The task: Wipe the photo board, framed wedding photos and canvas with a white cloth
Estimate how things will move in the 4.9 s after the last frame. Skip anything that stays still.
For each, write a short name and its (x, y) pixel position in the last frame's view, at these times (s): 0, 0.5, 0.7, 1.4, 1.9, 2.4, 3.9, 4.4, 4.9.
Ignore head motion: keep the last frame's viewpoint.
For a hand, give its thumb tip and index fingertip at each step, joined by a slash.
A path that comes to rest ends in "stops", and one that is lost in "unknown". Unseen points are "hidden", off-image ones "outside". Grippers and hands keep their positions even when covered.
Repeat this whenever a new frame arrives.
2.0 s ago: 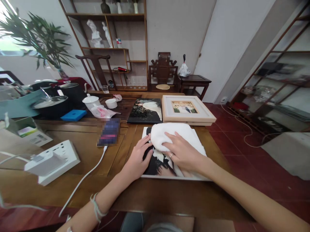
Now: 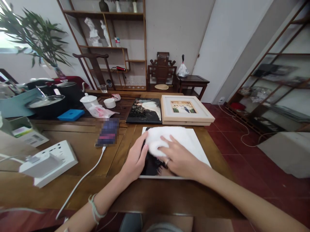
fluffy white cloth: (170, 143) (197, 158) (197, 144) (175, 134) (205, 163) (192, 137) (198, 160) (185, 139) (187, 161)
left hand: (147, 145)/(149, 134) (154, 151)/(158, 145) (154, 152)/(157, 145) (154, 152)/(158, 147) (154, 151)/(155, 140) stops
right hand: (161, 157)/(156, 155) (194, 175)/(185, 171) (190, 148)/(185, 146) (168, 138)/(166, 140) (210, 185)/(200, 185) (190, 143)/(185, 140) (202, 182)/(194, 183) (183, 147)/(178, 146) (189, 186)/(177, 183)

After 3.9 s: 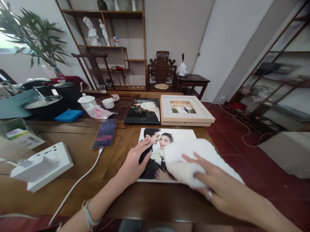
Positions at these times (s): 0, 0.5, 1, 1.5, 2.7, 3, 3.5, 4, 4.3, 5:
fluffy white cloth: (198, 164) (184, 141) (186, 164) (176, 146) (177, 142) (173, 133) (182, 178) (176, 139) (169, 169) (189, 148)
left hand: (151, 153)/(154, 143) (151, 153)/(155, 144) (151, 153)/(155, 144) (151, 153)/(155, 144) (151, 153)/(154, 144) (150, 153)/(153, 143) (148, 151)/(153, 142) (146, 149)/(150, 137) (144, 151)/(148, 137) (151, 156)/(156, 147)
right hand: (202, 188)/(193, 188) (183, 149)/(177, 148) (188, 191)/(176, 188) (176, 159)/(174, 161) (170, 152)/(167, 152) (164, 141)/(161, 143) (188, 214)/(172, 211) (165, 148)/(159, 149) (162, 205)/(151, 197) (185, 153)/(183, 160)

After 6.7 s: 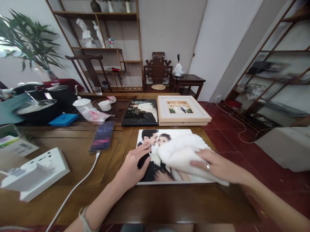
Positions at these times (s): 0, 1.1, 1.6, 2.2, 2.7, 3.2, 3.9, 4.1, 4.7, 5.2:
fluffy white cloth: (189, 155) (187, 137) (199, 170) (185, 138) (194, 183) (178, 136) (182, 149) (178, 138) (187, 176) (173, 140)
right hand: (190, 161)/(187, 162) (194, 149)/(182, 148) (204, 198)/(199, 204) (174, 150)/(169, 145) (188, 218)/(188, 219) (168, 148)/(159, 144) (177, 165)/(165, 160) (166, 150)/(158, 146) (191, 210)/(183, 209) (160, 149)/(155, 144)

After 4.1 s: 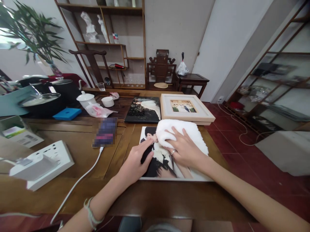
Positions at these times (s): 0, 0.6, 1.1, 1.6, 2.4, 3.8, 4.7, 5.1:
fluffy white cloth: (181, 136) (190, 173) (176, 138) (185, 137) (194, 143) (192, 168) (183, 151) (186, 158)
right hand: (169, 148)/(161, 143) (193, 207)/(185, 205) (163, 146)/(158, 141) (177, 144)/(172, 142) (193, 157)/(184, 155) (189, 199)/(187, 199) (178, 174)/(170, 169) (180, 182)/(171, 177)

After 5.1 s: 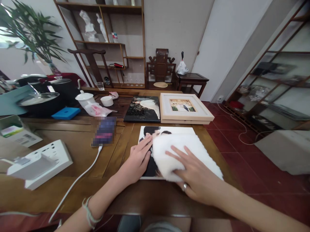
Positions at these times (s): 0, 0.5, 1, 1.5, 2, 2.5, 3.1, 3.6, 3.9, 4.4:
fluffy white cloth: (184, 157) (177, 136) (187, 165) (173, 150) (203, 157) (161, 130) (188, 134) (203, 157) (206, 175) (193, 143)
left hand: (150, 152)/(157, 140) (149, 151)/(156, 140) (149, 152)/(156, 140) (145, 145)/(150, 134) (151, 152)/(155, 143) stops
right hand: (178, 181)/(169, 175) (168, 149)/(161, 145) (183, 195)/(179, 195) (160, 173)/(154, 168) (199, 175)/(195, 177) (153, 135)/(151, 139) (183, 139)/(180, 138) (199, 174)/(196, 177) (207, 200)/(204, 205) (186, 155)/(180, 154)

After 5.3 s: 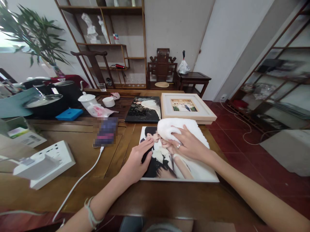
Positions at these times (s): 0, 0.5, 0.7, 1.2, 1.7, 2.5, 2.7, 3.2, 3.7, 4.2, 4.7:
fluffy white cloth: (181, 133) (190, 181) (180, 143) (187, 150) (187, 155) (175, 172) (189, 173) (168, 132) (189, 133) (203, 179) (191, 133)
left hand: (152, 152)/(157, 143) (151, 152)/(157, 142) (152, 151)/(157, 142) (152, 151)/(156, 142) (150, 150)/(156, 140) (147, 148)/(151, 133) (152, 152)/(157, 141) (152, 153)/(158, 144) stops
right hand: (171, 141)/(165, 139) (185, 211)/(179, 214) (170, 157)/(164, 152) (175, 167)/(167, 163) (177, 172)/(168, 167) (168, 210)/(159, 203) (193, 205)/(178, 196) (158, 135)/(157, 139) (182, 136)/(178, 136) (204, 210)/(190, 203) (184, 140)/(179, 137)

